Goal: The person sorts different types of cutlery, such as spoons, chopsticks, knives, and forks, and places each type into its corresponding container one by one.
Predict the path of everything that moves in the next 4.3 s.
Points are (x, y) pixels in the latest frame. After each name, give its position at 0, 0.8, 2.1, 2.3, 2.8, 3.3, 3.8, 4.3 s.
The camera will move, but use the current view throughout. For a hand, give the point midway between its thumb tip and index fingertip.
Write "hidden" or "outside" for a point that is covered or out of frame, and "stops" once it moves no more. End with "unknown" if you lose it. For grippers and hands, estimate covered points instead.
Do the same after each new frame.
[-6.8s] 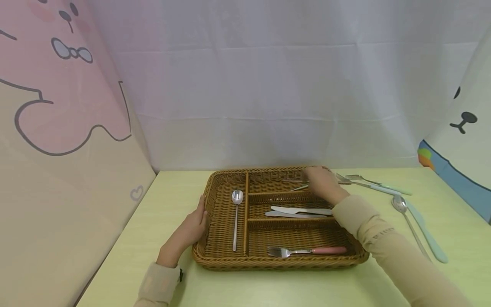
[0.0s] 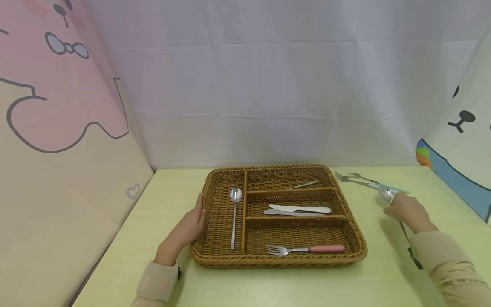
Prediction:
long silver spoon: (400, 218) (368, 200) (301, 191) (292, 191) (277, 195) (261, 202) (255, 207) (254, 207)
right hand: (391, 211) (359, 193) (290, 188) (282, 189) (265, 189) (248, 195) (242, 200) (238, 202)

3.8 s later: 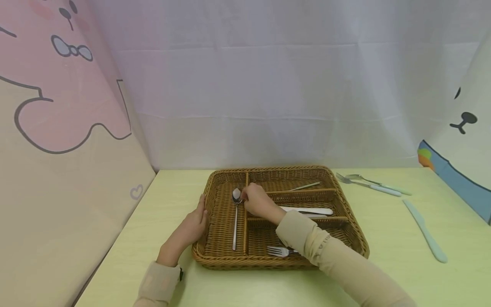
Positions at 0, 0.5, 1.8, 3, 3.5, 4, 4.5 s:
long silver spoon: (257, 208) (255, 208) (236, 216) stops
right hand: (244, 201) (240, 203) (234, 225) (240, 203) (272, 191) (311, 181) (354, 186)

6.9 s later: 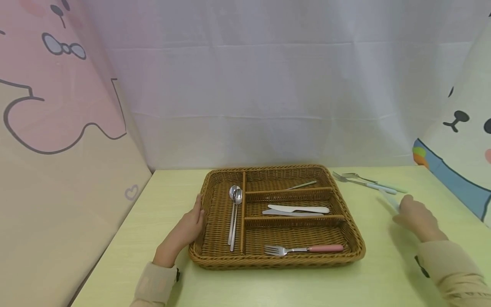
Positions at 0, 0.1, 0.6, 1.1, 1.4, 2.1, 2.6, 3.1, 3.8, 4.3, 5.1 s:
mint green knife: hidden (399, 210) (371, 193) (340, 188) (325, 189) (303, 200) (298, 208) (296, 211) stops

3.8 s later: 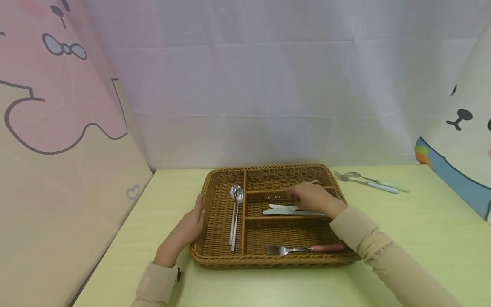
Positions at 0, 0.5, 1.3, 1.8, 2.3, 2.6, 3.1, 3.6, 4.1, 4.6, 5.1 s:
fork with light blue handle: (367, 183) (367, 183) (367, 183) (367, 183) (368, 183) (368, 183) (368, 182) (368, 189) (370, 190) (367, 187) (357, 182)
right hand: (292, 201) (307, 185) (345, 178) (361, 183) (366, 184) (366, 182) (366, 182) (363, 188) (365, 190) (363, 189) (354, 184)

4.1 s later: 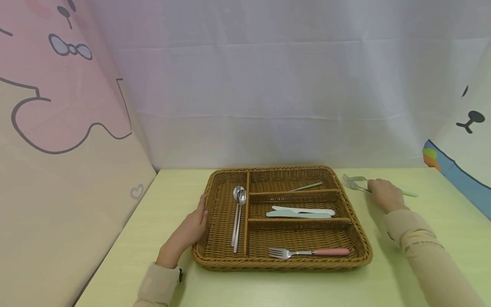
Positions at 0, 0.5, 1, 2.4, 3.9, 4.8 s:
fork with light blue handle: (376, 194) (373, 191) (363, 186) (316, 221) (308, 247) (308, 246)
right hand: (371, 194) (368, 192) (359, 187) (309, 217) (305, 243) (313, 237)

